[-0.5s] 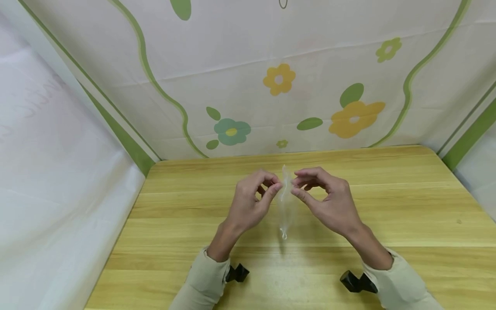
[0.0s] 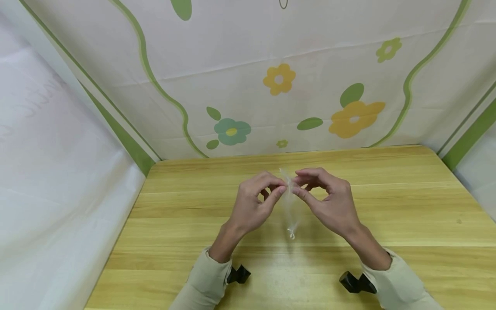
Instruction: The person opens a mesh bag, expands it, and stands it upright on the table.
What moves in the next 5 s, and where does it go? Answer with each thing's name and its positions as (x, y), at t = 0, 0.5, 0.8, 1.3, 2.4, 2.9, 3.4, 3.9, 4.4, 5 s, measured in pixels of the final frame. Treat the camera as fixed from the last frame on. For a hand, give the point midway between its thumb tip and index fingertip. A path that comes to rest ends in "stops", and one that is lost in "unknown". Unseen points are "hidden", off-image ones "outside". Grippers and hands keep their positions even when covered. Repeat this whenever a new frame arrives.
white mesh drawstring bag: (290, 199) (287, 201) (293, 199) (291, 196) (296, 200) (286, 199) (287, 201) (292, 191) (289, 186) (290, 195)
right hand: (295, 185) (300, 186) (301, 184) (302, 183) (302, 183) (307, 176) (300, 186) (308, 183) (302, 185) (299, 188)

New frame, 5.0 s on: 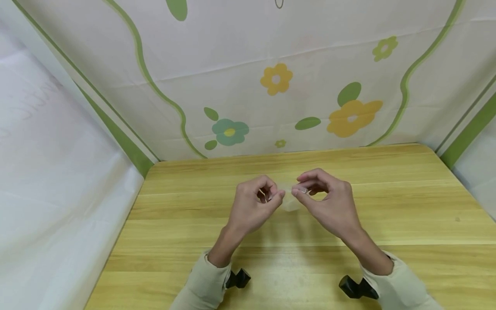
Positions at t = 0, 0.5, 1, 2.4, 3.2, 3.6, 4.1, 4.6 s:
white mesh drawstring bag: (288, 195) (288, 192) (288, 188) (289, 186) (288, 181) (287, 182) (288, 180) (289, 187)
left hand: (279, 197) (274, 196) (281, 195) (280, 189) (277, 186) (275, 185) (273, 186) (283, 188)
right hand: (297, 188) (301, 184) (298, 184) (303, 181) (306, 182) (301, 182) (304, 183) (300, 182)

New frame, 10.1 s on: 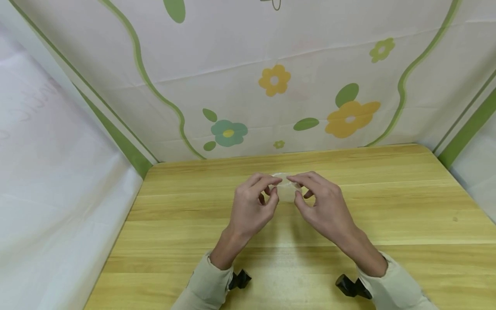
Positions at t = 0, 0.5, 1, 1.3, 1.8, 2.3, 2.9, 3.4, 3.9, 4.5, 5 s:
white mesh drawstring bag: (285, 188) (285, 187) (285, 187) (284, 188) (287, 191) (286, 186) (285, 187) (283, 184) (285, 172) stops

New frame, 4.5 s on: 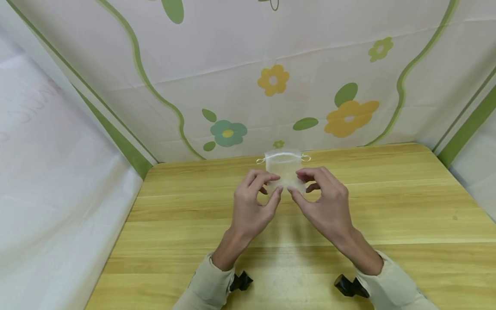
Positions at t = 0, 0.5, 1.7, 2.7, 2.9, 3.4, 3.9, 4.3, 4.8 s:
white mesh drawstring bag: (284, 171) (285, 169) (284, 179) (286, 189) stops
left hand: (280, 184) (275, 182) (269, 180) (277, 188) stops

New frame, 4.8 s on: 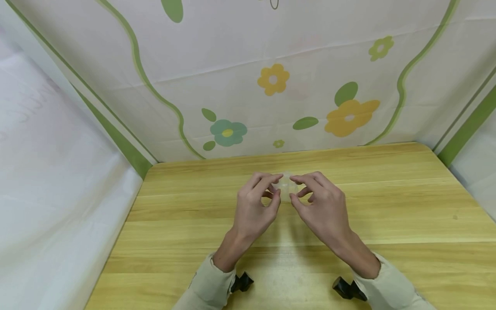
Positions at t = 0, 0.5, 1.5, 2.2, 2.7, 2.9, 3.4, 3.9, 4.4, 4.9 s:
white mesh drawstring bag: (285, 189) (289, 187) (287, 197) (286, 195) (283, 178) (284, 174) (292, 161) (291, 162) (291, 163) (286, 165)
left hand: (281, 185) (283, 185) (280, 188) (279, 191) (276, 186) (276, 186) (277, 183) (269, 176) stops
right hand: (293, 189) (296, 181) (295, 187) (293, 189) (295, 183) (294, 183) (306, 169) (302, 175) stops

